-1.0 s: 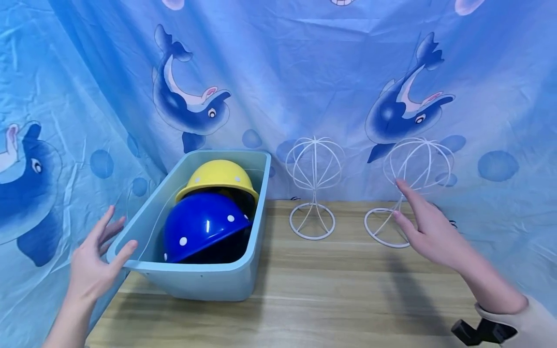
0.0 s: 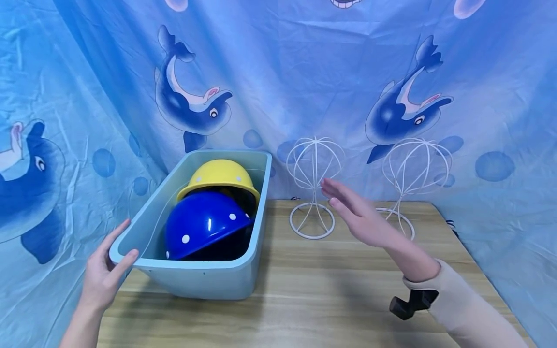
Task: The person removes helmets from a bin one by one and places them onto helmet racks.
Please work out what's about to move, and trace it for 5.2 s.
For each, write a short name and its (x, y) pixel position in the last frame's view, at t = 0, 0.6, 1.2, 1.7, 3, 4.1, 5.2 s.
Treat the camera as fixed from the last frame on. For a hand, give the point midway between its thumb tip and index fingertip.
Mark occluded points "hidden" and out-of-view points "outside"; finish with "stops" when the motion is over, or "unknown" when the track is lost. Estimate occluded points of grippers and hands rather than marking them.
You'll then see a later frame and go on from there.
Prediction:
yellow hard hat: (219, 177) (219, 177) (219, 177) (218, 175) (217, 174) (226, 150) (256, 127)
right hand: (323, 190) (275, 184) (237, 188) (230, 182) (226, 181) (239, 165) (280, 158)

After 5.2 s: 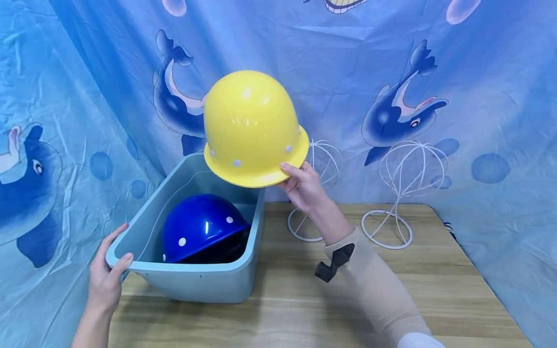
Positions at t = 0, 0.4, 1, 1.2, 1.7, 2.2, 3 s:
yellow hard hat: (253, 130) (274, 123) (310, 114) (319, 115) (344, 112) (368, 107) (402, 108)
right hand: (276, 160) (298, 155) (332, 146) (342, 147) (368, 145) (392, 142) (427, 145)

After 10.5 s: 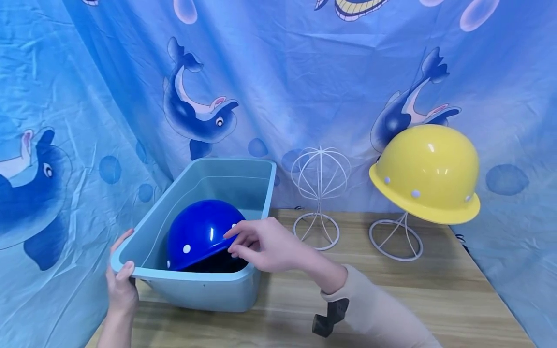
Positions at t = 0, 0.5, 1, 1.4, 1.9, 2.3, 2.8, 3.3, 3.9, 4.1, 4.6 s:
blue hard hat: (208, 233) (206, 231) (200, 229) (201, 228) (199, 229) (210, 211) (216, 188) (222, 173) (256, 145) (272, 138) (300, 132)
right hand: (223, 248) (211, 241) (218, 212) (222, 206) (216, 211) (225, 206) (234, 198) (242, 191) (272, 178) (284, 175) (305, 173)

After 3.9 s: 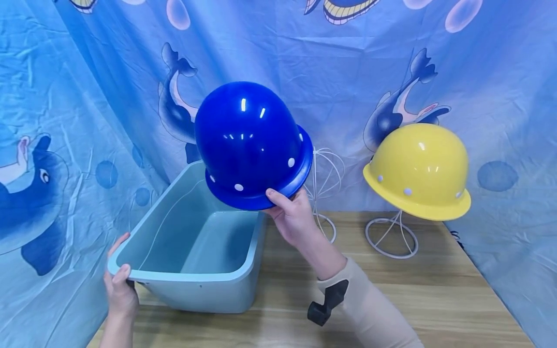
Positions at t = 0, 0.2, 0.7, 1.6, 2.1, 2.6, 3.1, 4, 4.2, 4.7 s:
blue hard hat: (251, 147) (266, 140) (293, 134) (320, 139) (319, 148) (318, 154) (317, 158) (316, 166) stops
right hand: (266, 178) (277, 175) (298, 173) (321, 172) (322, 177) (320, 181) (318, 185) (319, 190) (319, 193) (314, 200)

